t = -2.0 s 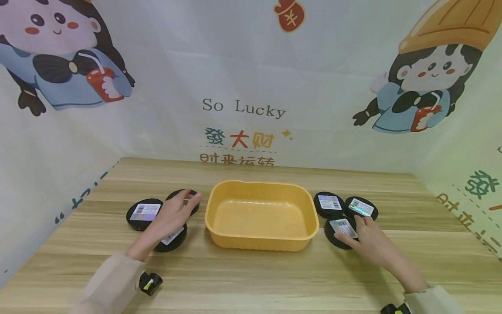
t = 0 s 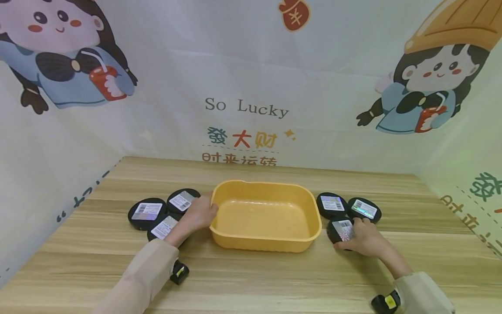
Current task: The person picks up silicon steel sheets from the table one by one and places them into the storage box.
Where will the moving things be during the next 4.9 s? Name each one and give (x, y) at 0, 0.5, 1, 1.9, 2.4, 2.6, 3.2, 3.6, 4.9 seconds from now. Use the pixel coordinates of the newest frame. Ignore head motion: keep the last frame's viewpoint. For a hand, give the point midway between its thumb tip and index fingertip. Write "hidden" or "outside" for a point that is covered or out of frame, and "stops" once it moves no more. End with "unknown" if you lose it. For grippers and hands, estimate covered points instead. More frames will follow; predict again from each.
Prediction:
black round disc with label: (344, 231) (345, 233) (348, 232) (335, 206) (312, 202) (305, 202) (288, 205) (283, 208) (275, 212)
right hand: (333, 230) (335, 233) (336, 229) (324, 204) (304, 200) (297, 199) (282, 201) (278, 204) (276, 218)

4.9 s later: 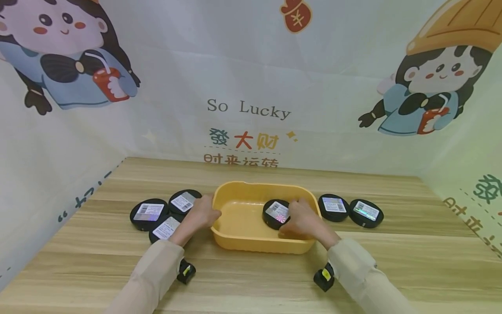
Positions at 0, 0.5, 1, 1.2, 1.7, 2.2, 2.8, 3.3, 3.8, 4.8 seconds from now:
right hand: (277, 219) (272, 221) (276, 224) (279, 225) (285, 198) (312, 191) (343, 203) (353, 208) (351, 215) (353, 215)

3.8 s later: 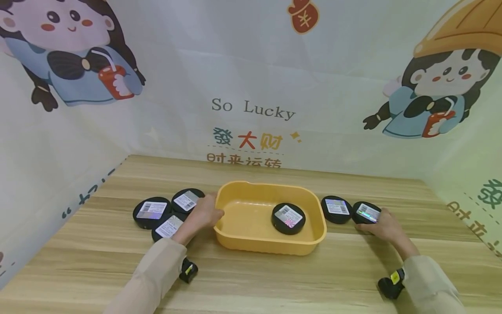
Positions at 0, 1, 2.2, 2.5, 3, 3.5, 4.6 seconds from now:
black round disc with label: (368, 215) (368, 215) (365, 208) (355, 205) (336, 199) (311, 199) (291, 207)
right hand: (354, 217) (356, 217) (351, 208) (343, 203) (324, 197) (302, 198) (284, 203)

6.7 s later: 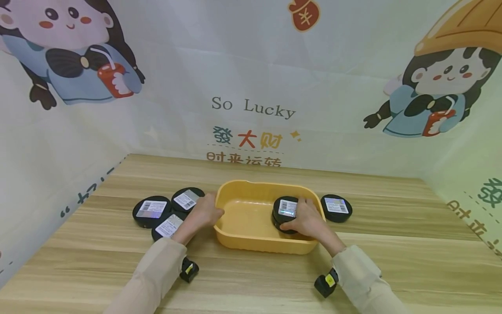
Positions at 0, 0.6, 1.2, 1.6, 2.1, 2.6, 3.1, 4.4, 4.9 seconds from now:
right hand: (281, 210) (283, 211) (298, 192) (318, 187) (332, 191) (331, 198) (324, 208) stops

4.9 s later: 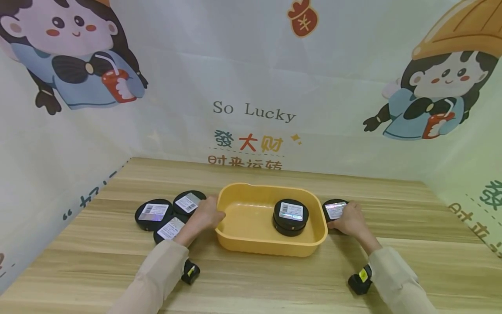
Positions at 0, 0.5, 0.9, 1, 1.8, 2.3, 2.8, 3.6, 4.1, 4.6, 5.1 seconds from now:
black round disc with label: (336, 211) (337, 200) (338, 195) (338, 194) (318, 193) (302, 199) (294, 204) stops
right hand: (326, 213) (328, 199) (328, 194) (328, 193) (309, 192) (294, 197) (288, 202) stops

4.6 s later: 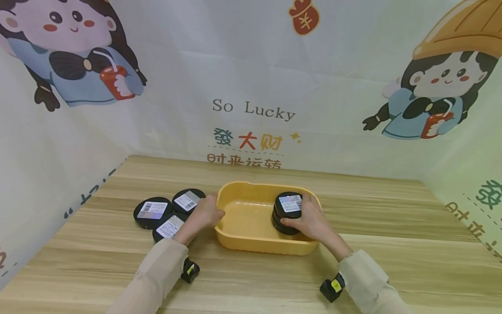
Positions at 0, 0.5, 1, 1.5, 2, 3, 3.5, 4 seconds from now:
left hand: (218, 202) (218, 202) (219, 202) (219, 202) (220, 199) (160, 201) (155, 217) (148, 210)
right hand: (284, 202) (284, 202) (299, 197) (306, 209) (307, 211) stops

